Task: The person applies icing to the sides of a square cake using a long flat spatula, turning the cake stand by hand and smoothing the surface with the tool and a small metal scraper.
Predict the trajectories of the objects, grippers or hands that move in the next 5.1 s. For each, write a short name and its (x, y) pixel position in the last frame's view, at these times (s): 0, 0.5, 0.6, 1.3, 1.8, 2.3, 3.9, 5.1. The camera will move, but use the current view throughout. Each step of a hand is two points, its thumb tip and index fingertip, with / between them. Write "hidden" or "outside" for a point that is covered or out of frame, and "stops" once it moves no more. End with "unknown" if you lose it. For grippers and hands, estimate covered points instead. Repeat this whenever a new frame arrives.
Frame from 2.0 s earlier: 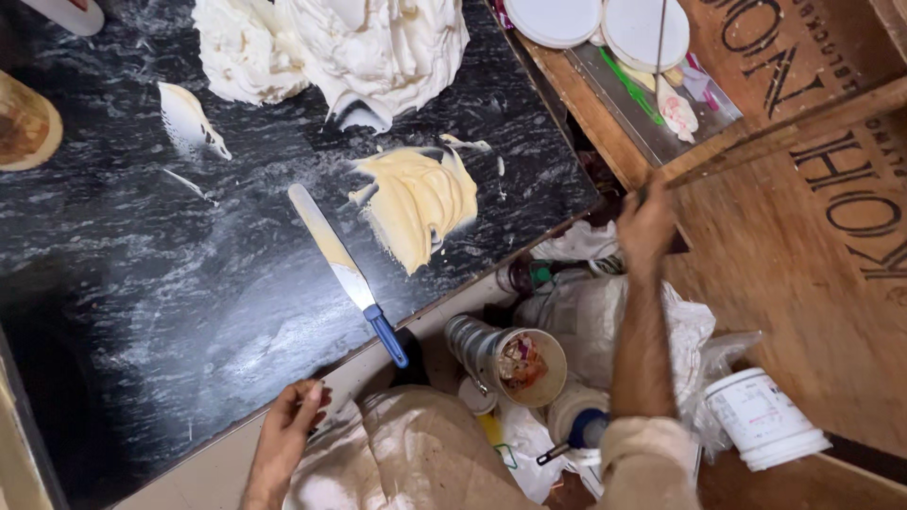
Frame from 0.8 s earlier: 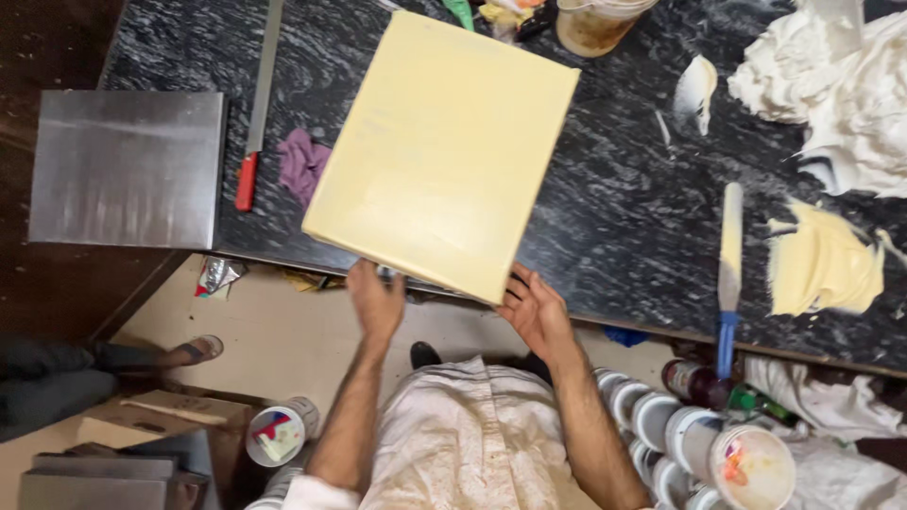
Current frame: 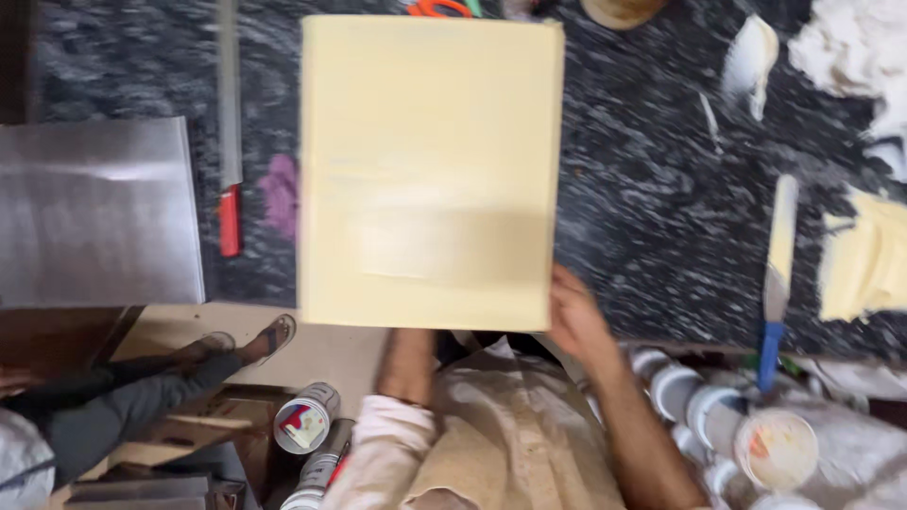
square yellow iced cake on turntable board: (429, 173) (433, 143) (431, 147) (487, 124) (392, 118) (404, 110) stops
purple cloth: (281, 194) (431, 230) (452, 235) (683, 291) (593, 46) hidden hidden hidden
left hand: (451, 227)/(439, 212) (385, 226)/(370, 217) (374, 231)/(360, 222) (576, 346)/(580, 304) (429, 313)/(414, 281) (415, 324)/(428, 314) unknown
right hand: (539, 278)/(523, 260) (622, 180)/(665, 150) (602, 186)/(643, 154) (646, 287)/(669, 272) (548, 84)/(589, 40) (511, 248)/(509, 224) (463, 365)/(459, 332) (496, 283)/(501, 272)

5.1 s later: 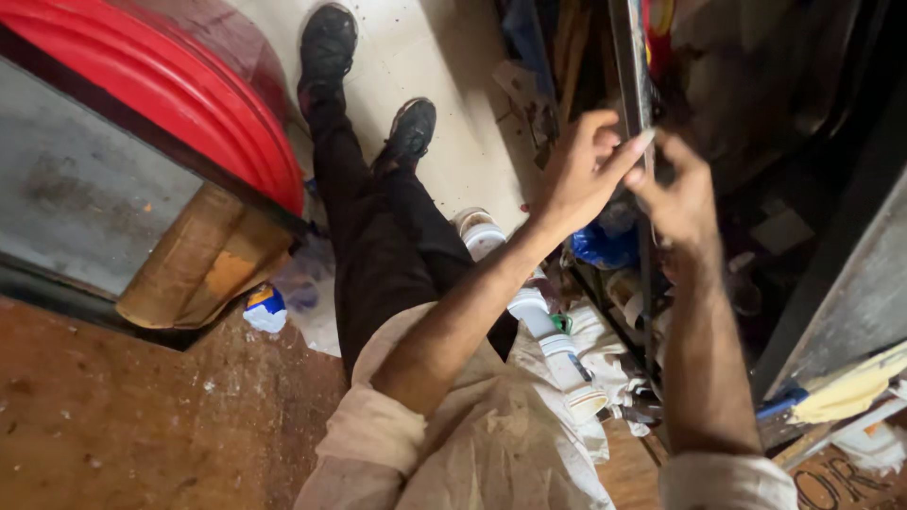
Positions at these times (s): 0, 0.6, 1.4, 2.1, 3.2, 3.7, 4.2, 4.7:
small metal scraper: hidden hidden (748, 187) (800, 441) outside outside outside outside
metal tray of tools: (694, 99) (697, 89) outside hidden hidden hidden hidden hidden
left hand: (641, 142)/(615, 117) (643, 130)/(643, 103) (675, 116)/(682, 70) (706, 150)/(712, 123) outside outside outside outside
right hand: (649, 153)/(654, 138) (766, 56)/(768, 39) (760, 213)/(760, 194) (786, 450)/(805, 437) outside outside outside outside

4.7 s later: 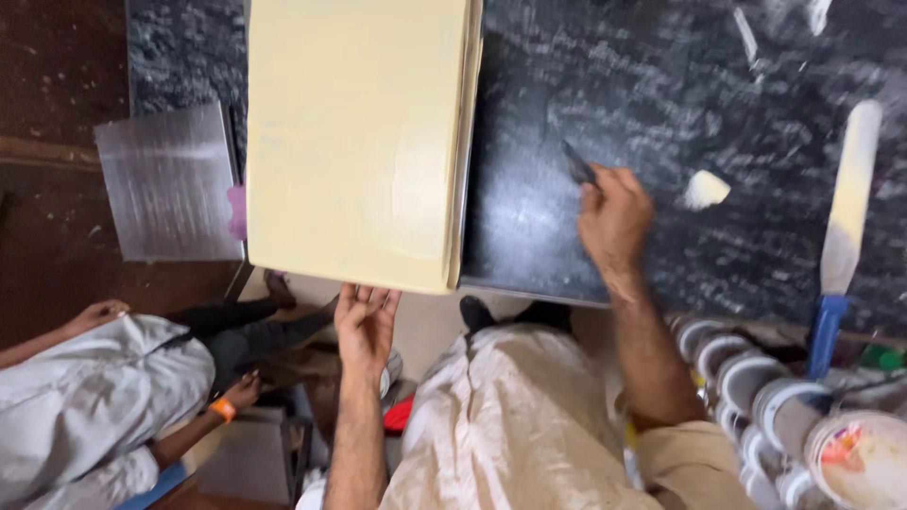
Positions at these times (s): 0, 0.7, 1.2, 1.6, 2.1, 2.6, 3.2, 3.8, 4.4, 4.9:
square yellow iced cake on turntable board: (361, 135) (361, 155) (363, 156) (378, 149) (386, 134) (377, 129) (358, 125) (353, 110) (361, 140) (381, 111)
small metal scraper: (577, 162) (473, 84) (484, 276) (666, 195) (591, 114) (532, 83) (517, 271) (553, 121) (520, 142) (611, 217)
left hand: (372, 302)/(361, 264) (374, 298)/(362, 259) (403, 300)/(390, 265) (442, 299)/(432, 258) (362, 280)/(361, 237) (391, 268)/(383, 222) (403, 271)/(396, 229) (380, 272)/(370, 229) (399, 256)/(390, 216) (411, 241)/(398, 209)
right hand: (592, 185)/(592, 164) (492, 110)/(485, 85) (516, 301)/(502, 281) (657, 235)/(648, 212) (597, 147)/(604, 124) (541, 112)/(542, 87) (544, 284)/(537, 280) (568, 153)/(570, 132) (533, 166)/(532, 146) (610, 260)/(604, 234)

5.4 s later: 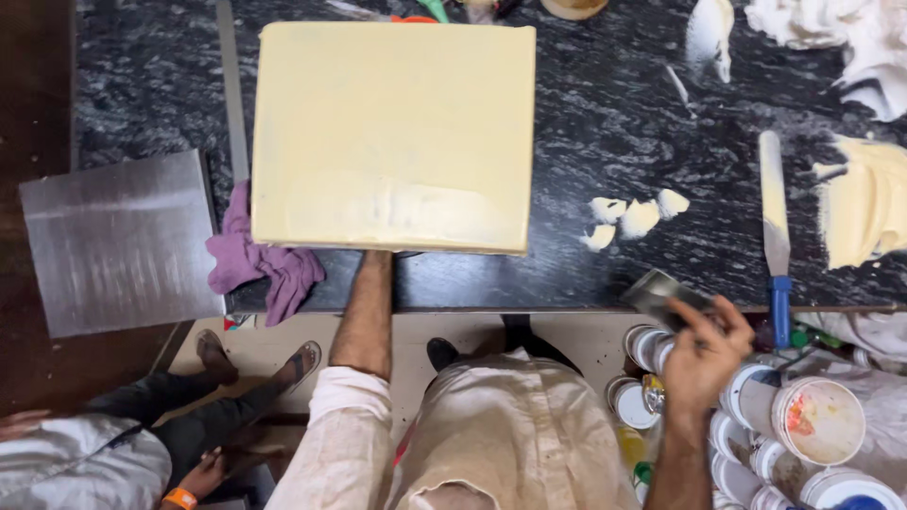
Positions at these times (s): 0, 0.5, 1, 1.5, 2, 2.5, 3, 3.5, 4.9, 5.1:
square yellow iced cake on turntable board: (394, 137) (396, 130) (394, 165) (371, 164) (368, 171) (361, 181) (351, 194) (361, 215) (356, 191) (360, 191)
small metal scraper: (660, 297) (614, 258) (638, 203) (590, 168) (523, 74) (496, 122) (468, 171) (534, 247) (494, 205) (502, 260)
left hand: (414, 189)/(397, 170) (407, 247)/(395, 231) (352, 312)/(341, 276) (307, 308)/(303, 278) (370, 308)/(348, 270) (368, 306)/(346, 272) (377, 299)/(346, 260) (392, 300)/(355, 265) (382, 288)/(361, 247) (390, 285)/(367, 245)
right hand: (686, 332)/(677, 300) (624, 304)/(629, 263) (637, 224)/(665, 196) (589, 194)/(593, 183) (524, 72)/(529, 66) (485, 86)/(486, 82) (491, 192)/(481, 171) (571, 264)/(560, 250) (520, 221)/(510, 204) (534, 268)/(522, 256)

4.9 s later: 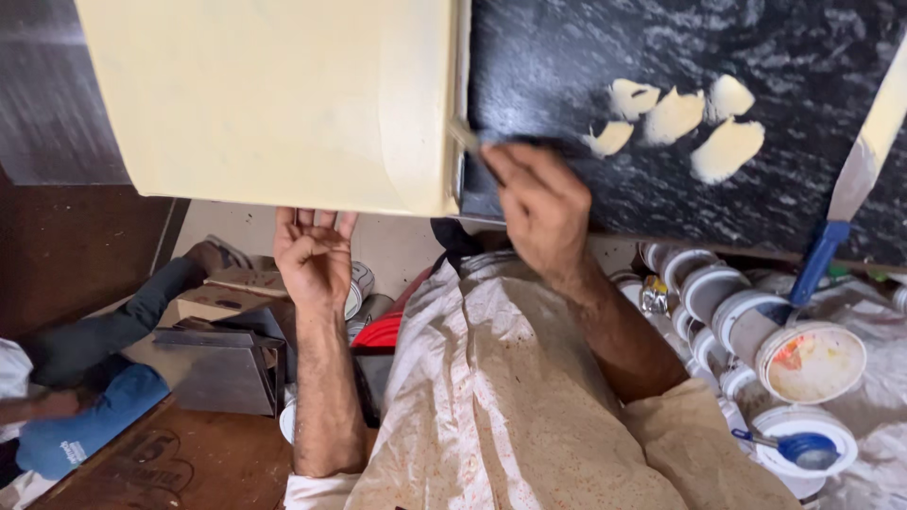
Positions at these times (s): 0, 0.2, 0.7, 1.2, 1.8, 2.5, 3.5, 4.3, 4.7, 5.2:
square yellow iced cake on turntable board: (276, 92) (279, 94) (259, 74) (295, 77) (285, 63) (291, 60) (331, 54) (267, 43) (298, 54) (280, 46)
small metal scraper: (469, 140) (472, 230) (629, 183) outside (578, 113) hidden hidden hidden hidden hidden
left hand: (323, 237)/(296, 173) (332, 235)/(303, 172) (368, 239)/(340, 176) (254, 249)/(262, 205) (303, 249)/(285, 188) (281, 245)/(274, 186) (267, 238)/(242, 177) (335, 261)/(321, 192) (343, 245)/(336, 170) (310, 243)/(294, 172)
right hand: (508, 167)/(494, 143) (516, 243)/(500, 228) (637, 206)/(635, 183) outside (580, 167)/(569, 139) unknown

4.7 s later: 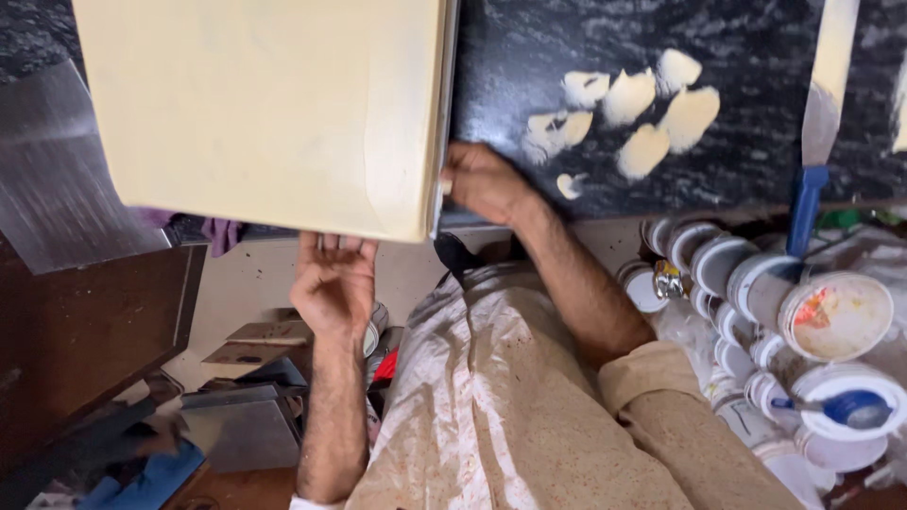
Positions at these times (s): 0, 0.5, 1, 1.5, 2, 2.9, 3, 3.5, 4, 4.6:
square yellow iced cake on turntable board: (269, 102) (252, 97) (285, 110) (264, 121) (263, 113) (258, 112) (252, 105) (247, 109) (248, 83) (237, 76)
long spatula with blue handle: (823, 113) (823, 113) (823, 113) (823, 113) (823, 113) (823, 113) (823, 113) (823, 113) (823, 113) (861, 79)
left hand: (334, 269)/(320, 201) (305, 273)/(282, 210) (339, 313)/(318, 262) (325, 298)/(316, 240) (347, 285)/(341, 226) (321, 303)/(288, 249) (333, 300)/(309, 243) (330, 281)/(323, 216) (349, 285)/(332, 218) (416, 256)/(408, 218)
right hand: (434, 168)/(427, 166) (621, 181)/(701, 158) (512, 97)/(497, 89) (419, 0)/(396, 0) (402, 227)/(397, 217) (563, 112)/(560, 92) (508, 58)/(470, 62) (429, 119)/(410, 121) (591, 215)/(637, 171) (816, 203)/(872, 147)

